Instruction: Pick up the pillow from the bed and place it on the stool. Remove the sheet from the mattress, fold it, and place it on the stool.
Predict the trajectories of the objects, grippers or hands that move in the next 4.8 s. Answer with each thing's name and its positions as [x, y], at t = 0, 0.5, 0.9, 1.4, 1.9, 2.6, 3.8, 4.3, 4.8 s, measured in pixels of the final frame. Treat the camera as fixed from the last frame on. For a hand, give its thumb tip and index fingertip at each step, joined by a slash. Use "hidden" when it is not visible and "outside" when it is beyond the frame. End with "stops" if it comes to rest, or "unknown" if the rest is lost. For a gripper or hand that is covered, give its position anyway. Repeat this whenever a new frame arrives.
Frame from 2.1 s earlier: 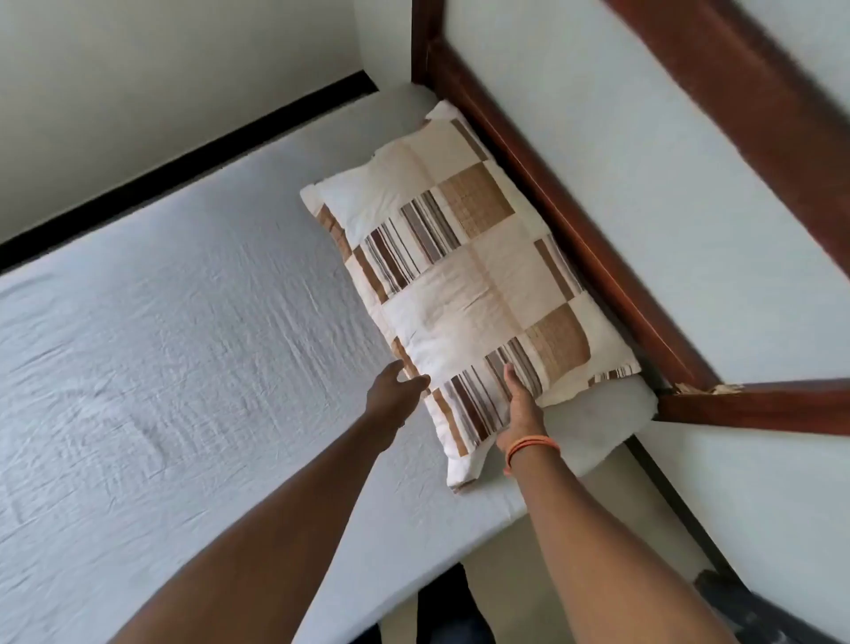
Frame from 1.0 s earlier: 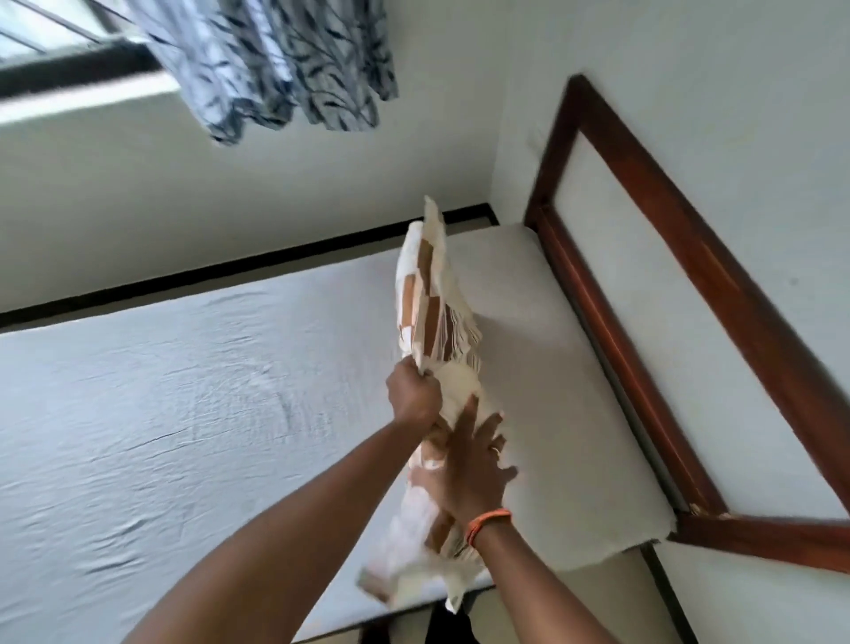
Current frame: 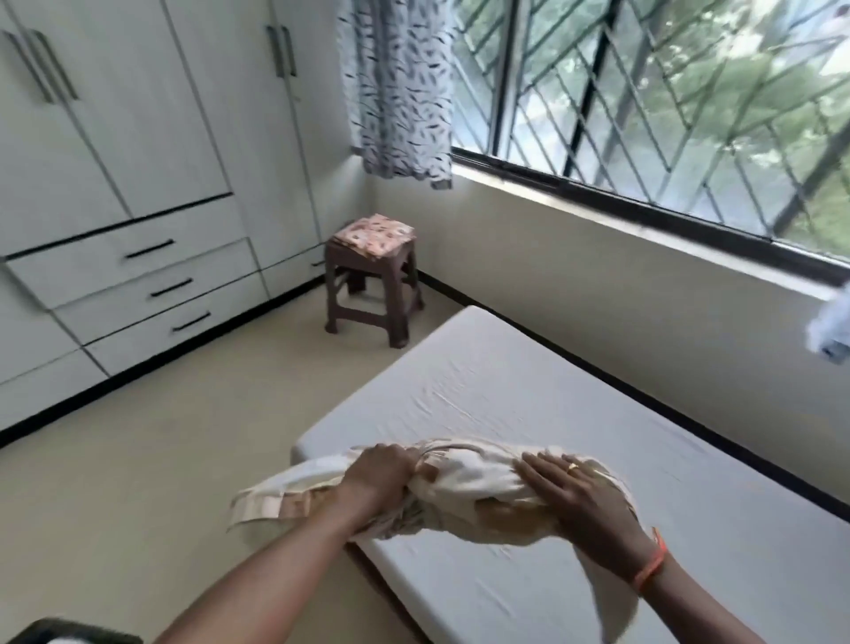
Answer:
cream and brown patchwork pillow: [445, 489] [273, 302] [248, 226] [273, 185] [353, 149] [371, 194] [324, 167] [324, 167] hidden
left hand: [399, 465]/[409, 453] [258, 296]/[267, 291] [242, 226]/[251, 226] [277, 192]/[283, 196] [339, 170]/[342, 158] [352, 225]/[355, 208] [351, 232]/[357, 207] [349, 316]/[379, 289] [389, 546]/[432, 502]
right hand: [542, 503]/[508, 452] [330, 342]/[331, 302] [297, 262]/[306, 237] [317, 229]/[329, 218] [382, 173]/[381, 165] [388, 230]/[390, 221] [374, 261]/[395, 255] [360, 357]/[386, 363] outside

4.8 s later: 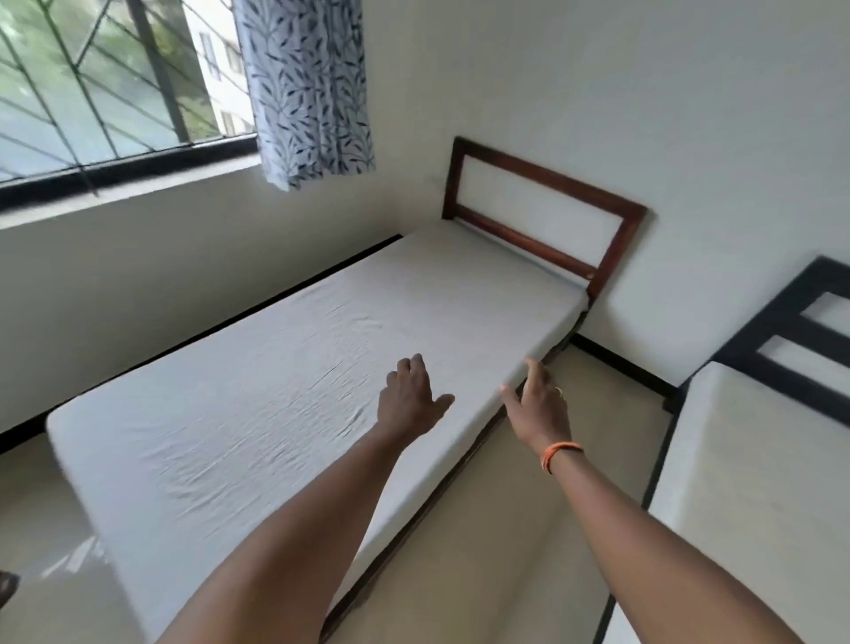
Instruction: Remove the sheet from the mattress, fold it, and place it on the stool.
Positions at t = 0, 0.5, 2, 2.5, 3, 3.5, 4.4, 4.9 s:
light grey bed sheet: [339, 365] [339, 365] [486, 273] [486, 271] [469, 277] [445, 270] [415, 276] [415, 278]
left hand: [456, 392]/[424, 367] [558, 291]/[536, 279] [547, 306]/[538, 287] [534, 298]/[535, 294] [514, 292]/[517, 292] [483, 287]/[483, 288] [447, 276]/[444, 274] [457, 276]/[457, 281]
right hand: [509, 383]/[531, 363] [591, 291]/[607, 284] [573, 292]/[573, 292] [541, 292]/[540, 291] [543, 301]/[545, 303] [497, 279]/[495, 280] [460, 259]/[461, 263] [456, 254]/[458, 260]

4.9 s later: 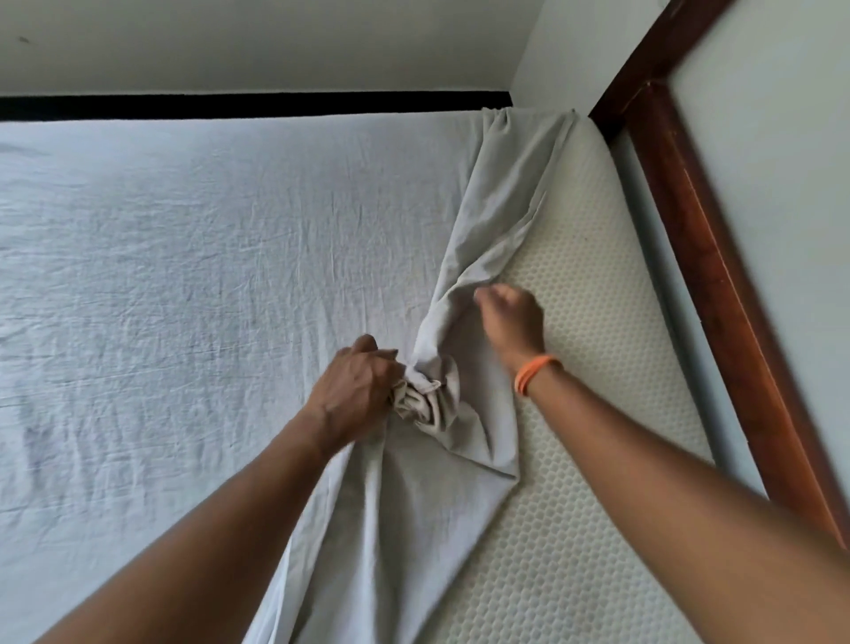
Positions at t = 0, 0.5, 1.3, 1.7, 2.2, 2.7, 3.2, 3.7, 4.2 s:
light grey bed sheet: [212, 319] [221, 319] [106, 353] outside outside outside outside outside outside
left hand: [392, 385]/[386, 396] [394, 389]/[393, 307] [303, 413]/[311, 415] [277, 406]/[261, 406] [156, 482]/[157, 484] [7, 583]/[25, 572] outside outside outside
right hand: [476, 291]/[477, 309] [453, 291]/[449, 302] [372, 319]/[416, 299] [317, 391]/[306, 417] [322, 427]/[320, 433] [87, 601]/[59, 532] [13, 632]/outside outside outside

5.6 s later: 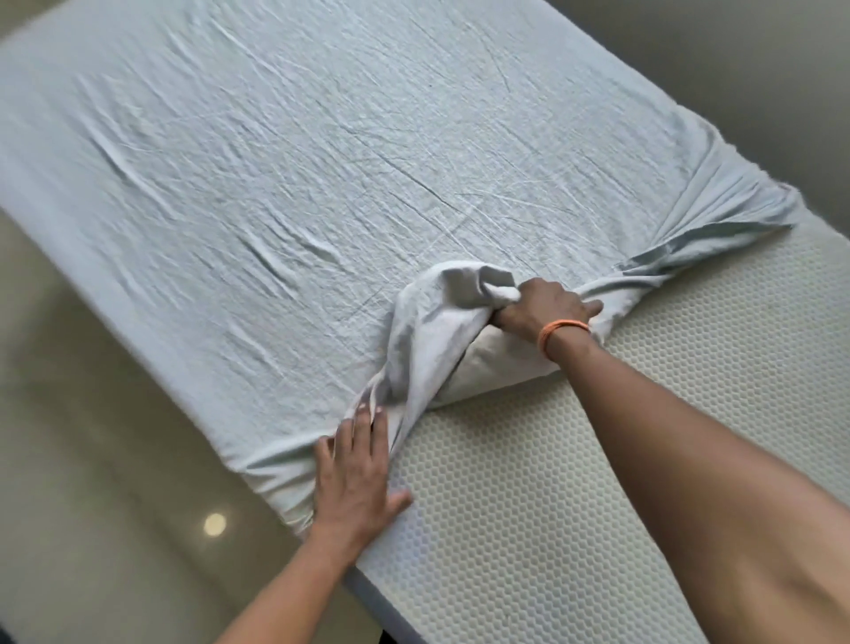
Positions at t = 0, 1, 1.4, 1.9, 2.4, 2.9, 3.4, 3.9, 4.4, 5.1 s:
light grey bed sheet: [385, 212] [345, 187] [294, 84] [294, 122] [293, 64] [235, 97] [110, 42] outside [251, 37] [409, 122]
left hand: [411, 502]/[371, 425] [220, 367]/[216, 343] [233, 107]/[245, 117] [130, 184]/[154, 189] [229, 191]/[258, 183] [38, 192]/[6, 192] outside [26, 87]/[6, 106] [156, 59]/[146, 97] [302, 238]/[328, 212]
right hand: [505, 311]/[520, 305] [459, 303]/[462, 285] [254, 189]/[289, 179] [325, 260]/[342, 227] [222, 137]/[245, 145] [108, 200]/[117, 181] outside [8, 70]/[25, 84] [207, 118]/[254, 165] [391, 256]/[407, 240]

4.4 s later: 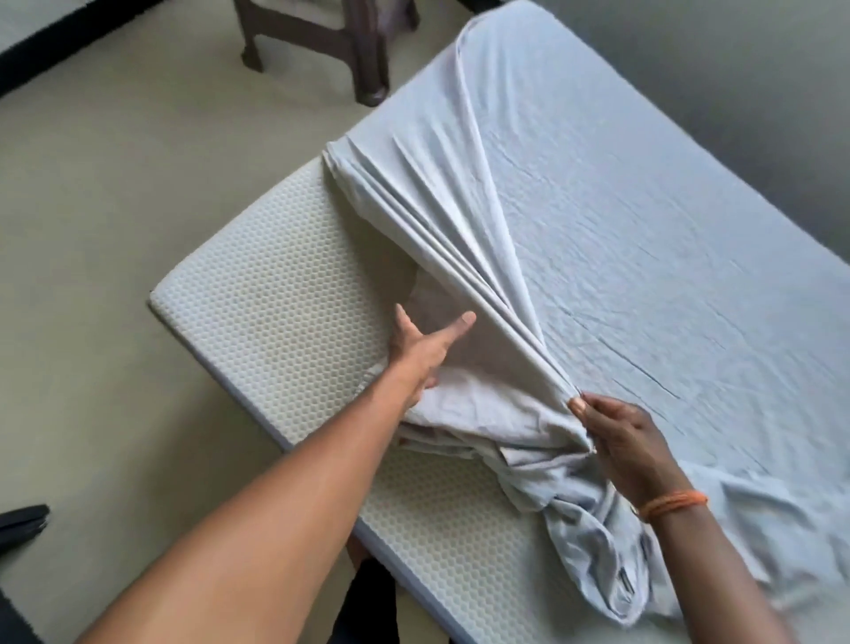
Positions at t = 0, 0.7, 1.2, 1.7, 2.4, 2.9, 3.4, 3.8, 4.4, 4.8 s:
light grey bed sheet: [584, 305] [687, 353] [696, 348] [713, 343] [689, 272] [670, 263] [628, 245] [587, 248] [526, 239] [519, 228]
left hand: [477, 313]/[406, 303] [579, 464]/[592, 430] [680, 538]/[692, 504] [672, 507]/[686, 472] [675, 359]/[652, 339] [669, 385]/[652, 360] [623, 393]/[611, 393] [517, 411]/[499, 406] [487, 429]/[476, 414] [489, 412]/[472, 376]
right hand: [572, 409]/[561, 412] [675, 490]/[680, 467] [680, 559]/[747, 500] [740, 506]/[739, 506] [700, 390]/[700, 376] [698, 372]/[738, 354] [737, 298]/[756, 321] [602, 367]/[587, 350] [622, 275]/[627, 299] [520, 355]/[521, 364]

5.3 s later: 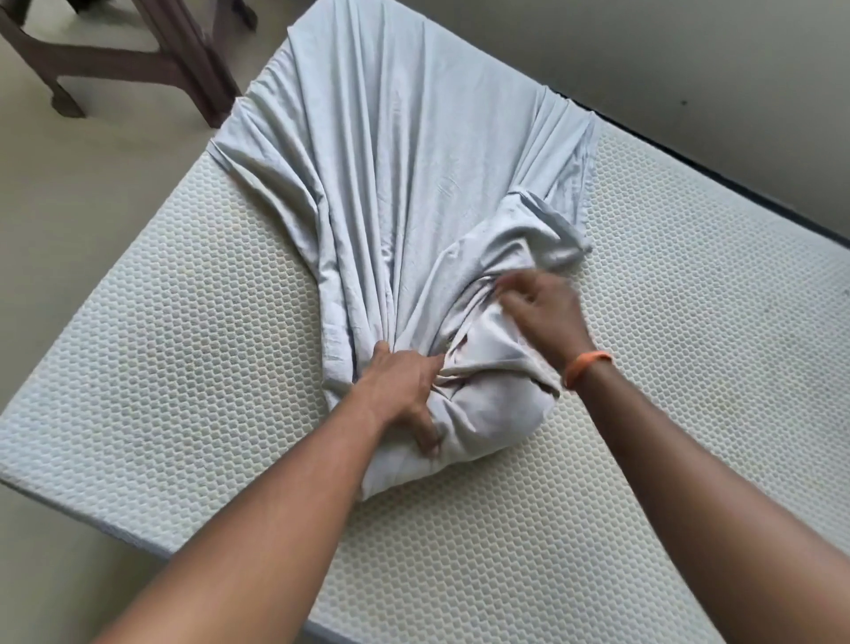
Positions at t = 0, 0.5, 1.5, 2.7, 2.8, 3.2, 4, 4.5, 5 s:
light grey bed sheet: [418, 259] [415, 258] [413, 256] [400, 188] [398, 184] [412, 277] [381, 289] [374, 263] [417, 268]
left hand: [444, 449]/[436, 382] [452, 458]/[423, 405] [424, 374]/[415, 370] [370, 281]/[370, 230] [379, 284]/[383, 257] [410, 452]/[416, 448] [421, 460]/[425, 377] [363, 366]/[338, 369] [431, 353]/[428, 335]
right hand: [498, 297]/[510, 283] [461, 307]/[457, 311] [429, 387]/[418, 336] [450, 247]/[435, 229] [456, 249]/[436, 233] [504, 463]/[489, 441] [441, 475]/[453, 386] [447, 406]/[437, 333] [477, 424]/[495, 363]

